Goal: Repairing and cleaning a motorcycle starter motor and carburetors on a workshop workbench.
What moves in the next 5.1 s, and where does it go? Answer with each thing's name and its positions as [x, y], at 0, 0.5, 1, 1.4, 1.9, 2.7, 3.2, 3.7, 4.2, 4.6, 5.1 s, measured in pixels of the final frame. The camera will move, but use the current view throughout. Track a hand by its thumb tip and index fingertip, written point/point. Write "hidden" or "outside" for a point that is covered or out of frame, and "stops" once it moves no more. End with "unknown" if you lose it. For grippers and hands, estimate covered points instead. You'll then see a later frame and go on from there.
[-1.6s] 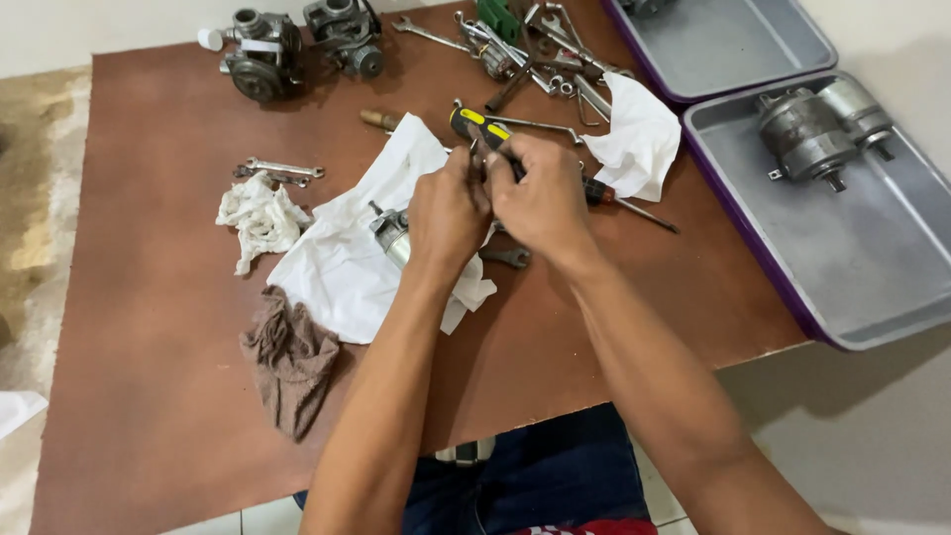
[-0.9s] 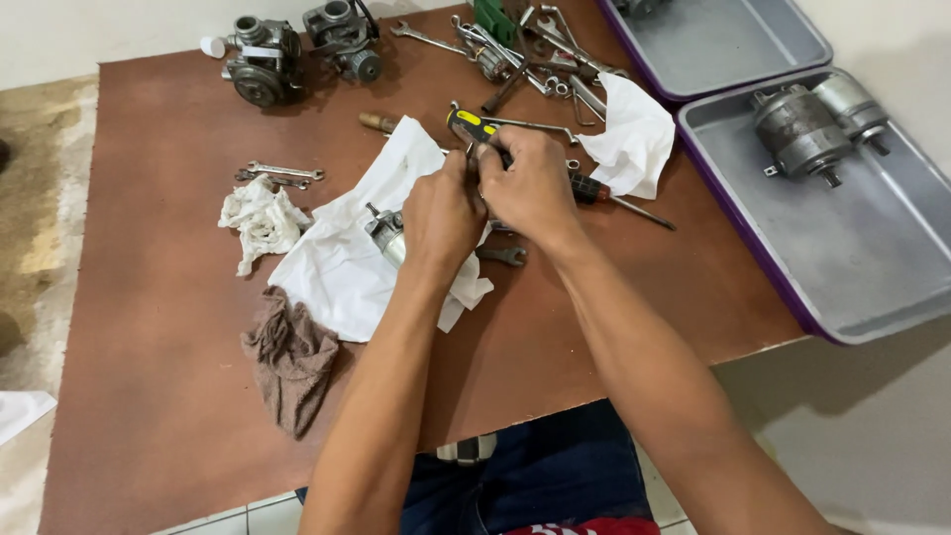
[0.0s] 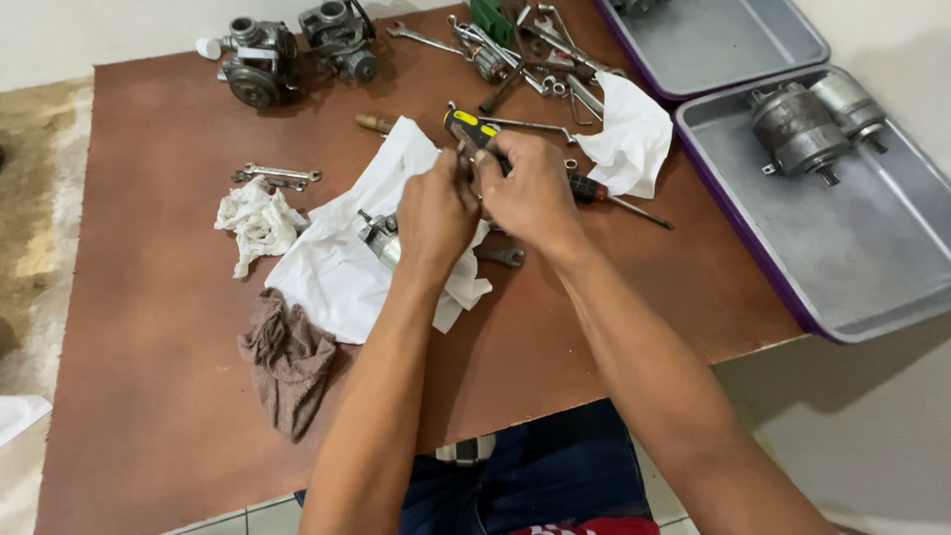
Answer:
small silver starter motor: [386, 241] [386, 241] [386, 241] [386, 241] [386, 241] [386, 241] [386, 241] [386, 241] [422, 251] [423, 255] [425, 262]
small flat wrench: [461, 152] [465, 151] [465, 153] [477, 156] [474, 157] [444, 144] [478, 144] [517, 121] [474, 231] [456, 246] [455, 252]
dark flat file: [493, 159] [496, 157] [497, 162] [499, 153] [498, 154] [515, 181] [498, 201] [498, 201] hidden hidden hidden
left hand: [465, 173]/[461, 173] [468, 173]/[463, 175] [467, 174]/[462, 177] [476, 183]/[471, 171] [473, 181]/[471, 179] [451, 145]/[461, 165] [464, 150]/[488, 169] [454, 137]/[463, 176] [450, 195]/[432, 211] [452, 195]/[427, 231] [436, 188]/[415, 239]
right hand: [482, 151]/[485, 158] [488, 152]/[490, 158] [486, 153]/[484, 161] [490, 151]/[490, 158] [490, 153]/[492, 158] [508, 183]/[515, 186] [498, 156]/[486, 148] [519, 129]/[514, 121] [486, 233]/[474, 221] [473, 241]/[460, 235] [468, 251]/[462, 252]

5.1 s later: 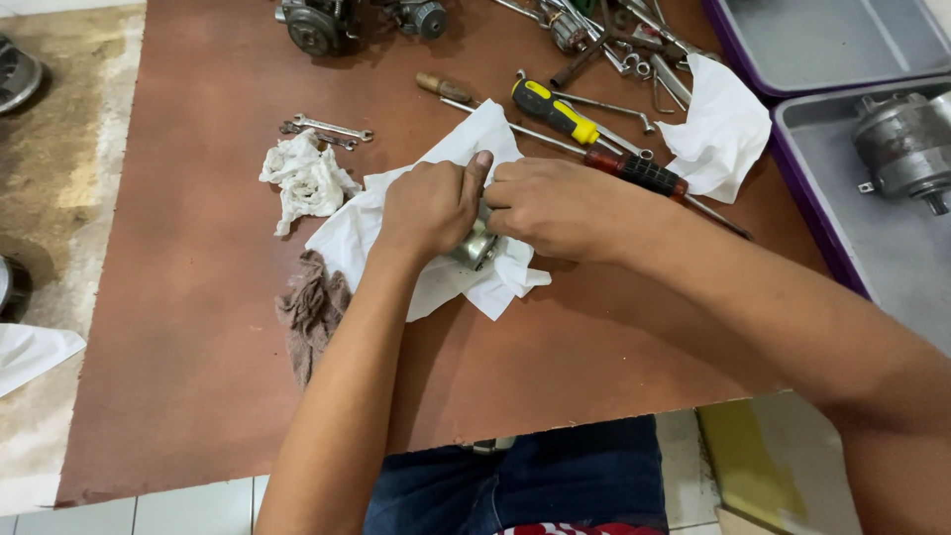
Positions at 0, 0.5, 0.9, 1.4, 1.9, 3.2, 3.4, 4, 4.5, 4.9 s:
small silver starter motor: [467, 241] [463, 244] [460, 247] [460, 250] [459, 254] [457, 250] [457, 253] [462, 252] [459, 266] [464, 254]
small flat wrench: [499, 231] [497, 237] [497, 240] [498, 243] hidden hidden hidden [492, 240] [501, 211] [508, 190]
left hand: [485, 157]/[454, 209] [481, 155]/[455, 203] [481, 158]/[456, 204] [479, 161]/[455, 209] [483, 164]/[457, 212] [456, 163]/[465, 206] [457, 166]/[460, 205] [462, 180]/[460, 207] stops
right hand: [513, 232]/[507, 233] [525, 225]/[506, 222] [520, 234]/[508, 234] [520, 237]/[504, 235] [515, 251]/[502, 246] [496, 247]/[486, 231] [498, 245]/[492, 233] [508, 236]/[497, 225] [501, 241]/[489, 237] [520, 228]/[491, 236]

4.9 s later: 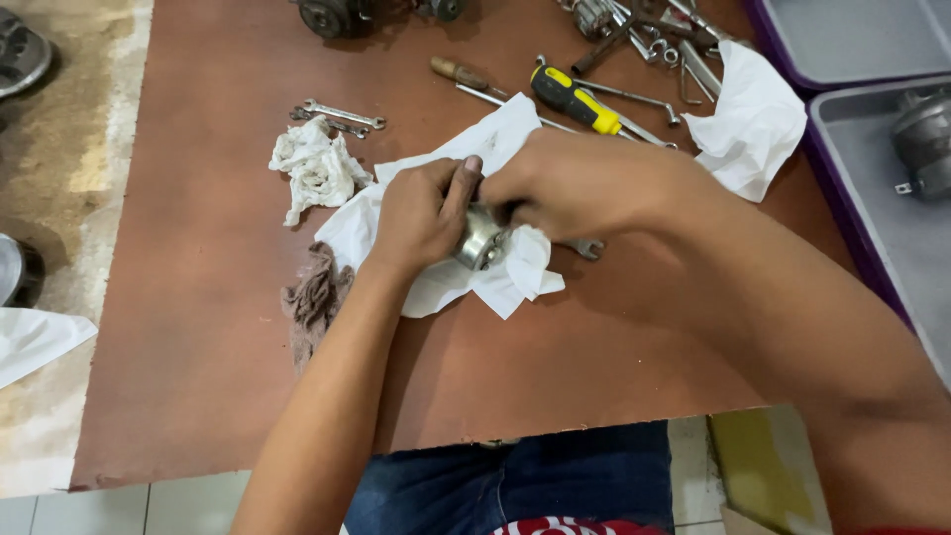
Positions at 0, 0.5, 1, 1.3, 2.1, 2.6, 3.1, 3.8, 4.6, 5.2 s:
small silver starter motor: [475, 238] [488, 226] [488, 226] [488, 226] [488, 226] [488, 226] [488, 226] [496, 235] [483, 229] [470, 198]
small flat wrench: [524, 171] [534, 144] [520, 139] [519, 150] [522, 171] [519, 170] [550, 157] [524, 219] [572, 205] [549, 194]
large white tissue sheet: [449, 273] [449, 273] [449, 273] [449, 273] [449, 273] [449, 273] [449, 273] [449, 273] [449, 273] [476, 250]
left hand: [476, 161]/[466, 191] [488, 144]/[481, 128] [505, 172]/[504, 137] [510, 166]/[506, 155] [506, 157]/[511, 170] [504, 161]/[508, 168] [505, 163]/[506, 169] [515, 174]/[507, 181] [498, 264]/[493, 209] [490, 232]/[460, 176]
right hand: [535, 212]/[504, 219] [542, 143]/[539, 131] [540, 141]/[539, 132] [536, 146]/[530, 144] [529, 156]/[526, 156] [522, 170]/[524, 164] [554, 167]/[551, 152] [547, 214]/[535, 203] [571, 219]/[567, 208] [563, 193]/[556, 188]

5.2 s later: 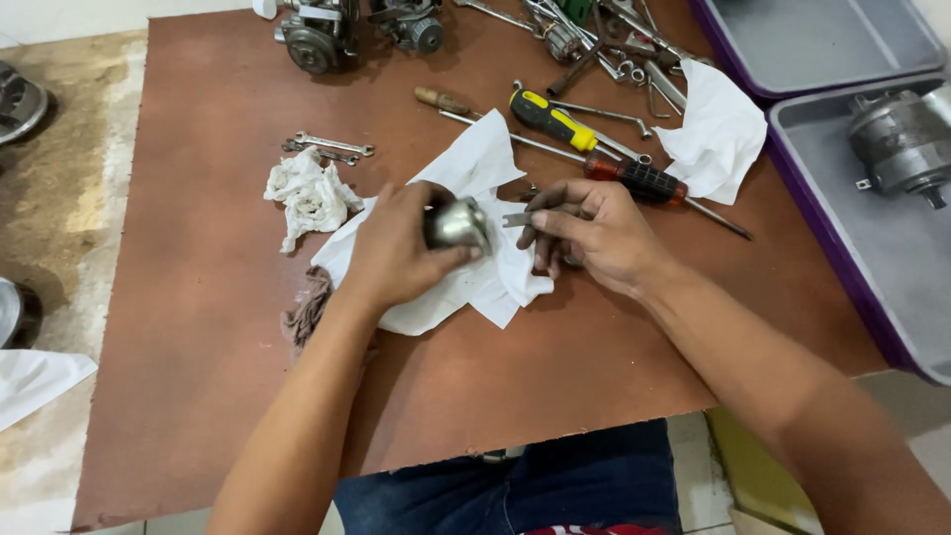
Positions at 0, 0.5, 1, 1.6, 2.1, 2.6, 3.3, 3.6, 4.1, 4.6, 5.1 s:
small silver starter motor: [453, 227] [436, 216] [440, 221] [436, 223] [439, 228] [438, 232] [453, 250] stops
small flat wrench: [526, 220] [508, 229] [512, 229] [493, 228] [491, 250] [489, 260] [491, 263] [509, 276] [503, 283] stops
large white tissue sheet: [459, 275] [477, 285] stops
left hand: [473, 258]/[443, 208] [456, 232]/[433, 204] [459, 242]/[441, 208] [454, 242]/[439, 208] [457, 250]/[439, 215] [455, 255]/[440, 216] [471, 280]/[452, 230] [469, 274]/[451, 223] stops
right hand: [539, 218]/[532, 214] [523, 244]/[520, 233] [510, 237]/[510, 222] [497, 250]/[497, 228] [488, 275]/[491, 247] [485, 282]/[491, 262] [495, 267]/[492, 252] [517, 260]/[512, 264] [506, 267]/[497, 273] [504, 274]/[494, 285] [505, 274]/[489, 281]

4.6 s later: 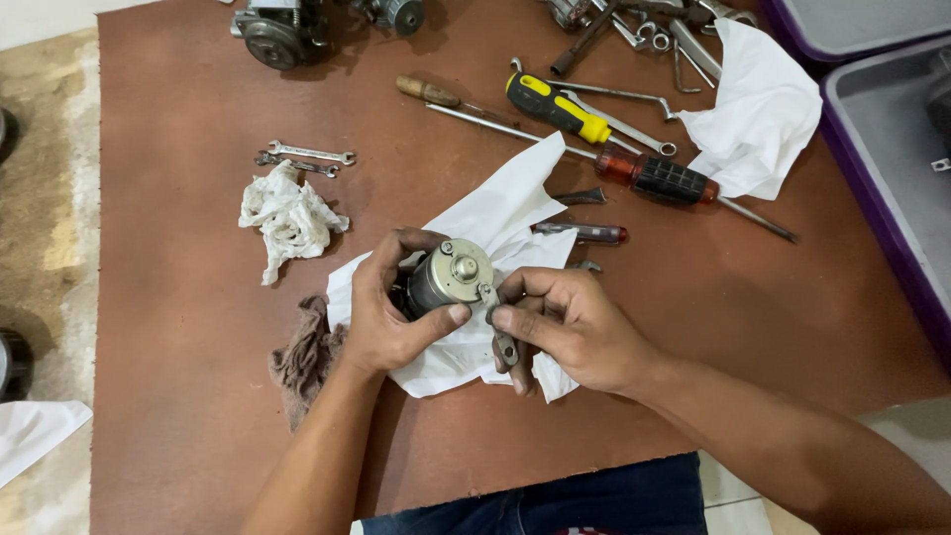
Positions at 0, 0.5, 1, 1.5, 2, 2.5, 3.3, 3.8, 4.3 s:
small silver starter motor: [449, 276] [450, 276] [454, 280] [454, 280] [464, 286] [456, 277] [461, 284] [467, 291] [467, 291]
small flat wrench: [498, 325] [497, 326] [500, 332] [512, 331] [527, 329] [610, 189] [576, 203] [512, 235] [472, 240]
left hand: [465, 313]/[443, 247] [462, 311]/[443, 246] [466, 315]/[446, 257] [461, 313]/[443, 258] [473, 320]/[453, 262] [474, 298]/[442, 255] [503, 293]/[457, 225] [496, 236]/[487, 226] [492, 247]/[492, 227]
right hand: [499, 314]/[489, 324] [500, 313]/[484, 318] [501, 314]/[486, 322] [503, 310]/[493, 319] [517, 314]/[513, 321] [615, 179]/[605, 182] [578, 207]/[568, 195] [523, 241]/[517, 227] [494, 255]/[488, 252]

